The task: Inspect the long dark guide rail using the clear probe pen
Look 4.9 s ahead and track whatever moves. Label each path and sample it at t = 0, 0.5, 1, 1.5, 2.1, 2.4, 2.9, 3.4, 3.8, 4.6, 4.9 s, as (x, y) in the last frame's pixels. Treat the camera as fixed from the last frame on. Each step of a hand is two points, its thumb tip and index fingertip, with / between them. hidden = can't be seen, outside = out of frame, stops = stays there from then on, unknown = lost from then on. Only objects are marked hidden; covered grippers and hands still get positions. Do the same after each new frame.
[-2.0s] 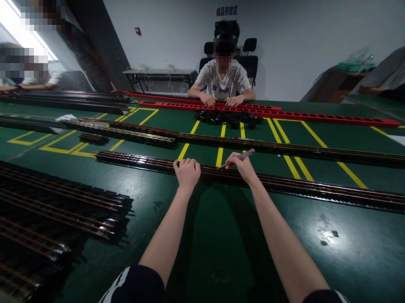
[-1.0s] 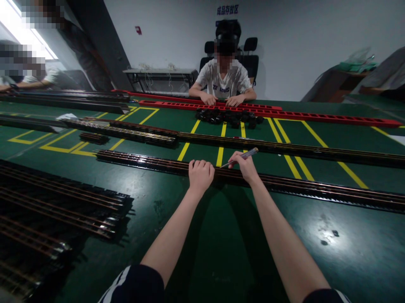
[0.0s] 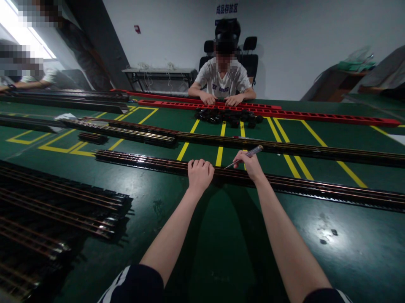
long dark guide rail: (232, 176) (232, 176) (232, 175) (232, 176) (232, 176) (232, 176) (232, 176) (232, 176) (231, 177) (225, 174) (223, 174)
left hand: (211, 164)/(211, 167) (211, 164)/(211, 167) (211, 164)/(211, 167) (211, 164)/(211, 167) (211, 164)/(210, 167) (211, 164)/(210, 167) (211, 164)/(211, 167) (215, 165)/(216, 167) (222, 167)/(221, 168) (209, 162)/(211, 167) (206, 162)/(208, 167)

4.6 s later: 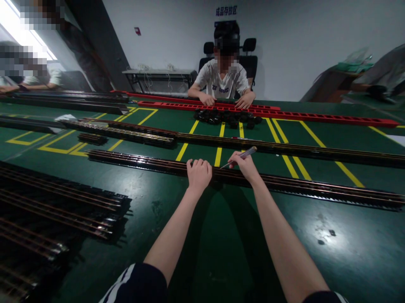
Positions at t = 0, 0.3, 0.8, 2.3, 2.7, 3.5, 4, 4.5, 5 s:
clear probe pen: (242, 157) (239, 157) (239, 158) (247, 155) (248, 155) (250, 155) (250, 155) (249, 154) (242, 157)
long dark guide rail: (223, 175) (221, 174) (222, 175) (219, 174) (219, 174) (219, 174) (219, 174) (219, 174) (211, 173)
left hand: (208, 163)/(209, 168) (205, 162)/(206, 167) (205, 162)/(206, 167) (208, 163)/(209, 167) (216, 167)/(217, 168) (216, 166)/(215, 169) (215, 166)/(215, 168) (214, 164)/(214, 168) (202, 162)/(205, 167)
right hand: (231, 157)/(230, 163) (228, 158)/(227, 163) (228, 159)/(227, 164) (236, 157)/(236, 163) (238, 157)/(238, 162) (240, 157)/(240, 162) (240, 157)/(239, 162) (239, 156)/(239, 163) (231, 157)/(231, 163)

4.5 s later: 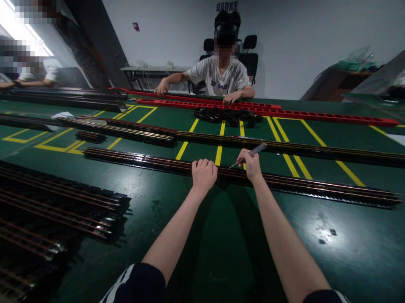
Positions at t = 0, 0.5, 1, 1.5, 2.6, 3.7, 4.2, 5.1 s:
long dark guide rail: (219, 173) (211, 172) (208, 170) (208, 171) (208, 171) (209, 171) (208, 171) (205, 171)
left hand: (214, 163)/(214, 167) (203, 161)/(205, 166) (202, 161)/(204, 165) (202, 161)/(204, 165) (202, 162)/(205, 164) (217, 166)/(216, 168) (216, 166)/(216, 168) (212, 163)/(211, 166)

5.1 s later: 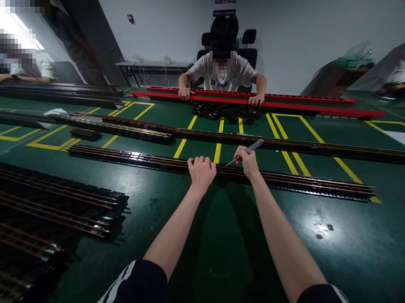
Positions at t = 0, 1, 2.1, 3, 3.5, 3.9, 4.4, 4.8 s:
long dark guide rail: (204, 168) (196, 167) stops
left hand: (211, 160)/(210, 164) (198, 158)/(202, 163) (199, 158)/(203, 163) (213, 162)/(213, 165) stops

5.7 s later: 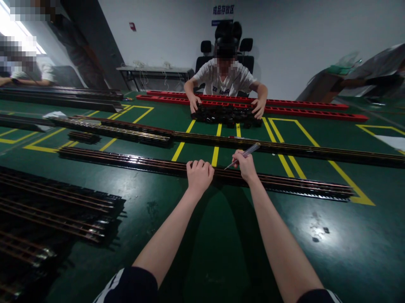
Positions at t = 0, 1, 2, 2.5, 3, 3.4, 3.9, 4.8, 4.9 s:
clear probe pen: (245, 154) (251, 156) (254, 158) (254, 158) (254, 158) (255, 157) stops
left hand: (210, 164)/(210, 168) (221, 169)/(220, 169) stops
right hand: (232, 155)/(234, 161) (238, 156)/(240, 163) (240, 158)/(242, 164) (241, 158)/(242, 164) (242, 158)/(243, 164) (242, 157)/(244, 164) stops

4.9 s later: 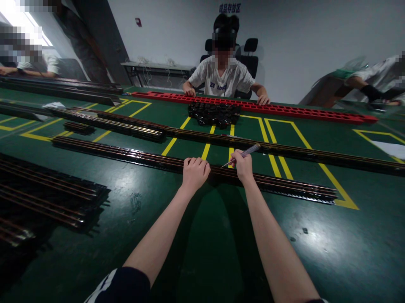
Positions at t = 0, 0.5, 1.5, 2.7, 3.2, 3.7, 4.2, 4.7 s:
clear probe pen: (243, 154) (244, 154) (244, 154) (244, 154) (244, 154) (248, 155) (253, 156) (258, 157)
left hand: (208, 164)/(208, 167) (208, 164)/(208, 166) (208, 163)/(208, 166) (208, 164)/(208, 165) (215, 167)/(215, 166) stops
right hand: (232, 154)/(233, 160) (233, 154)/(234, 161) (233, 154)/(234, 161) (232, 154)/(234, 161) (233, 155)/(234, 162) (236, 155)/(237, 162) (240, 156)/(241, 163) (244, 156)/(246, 162)

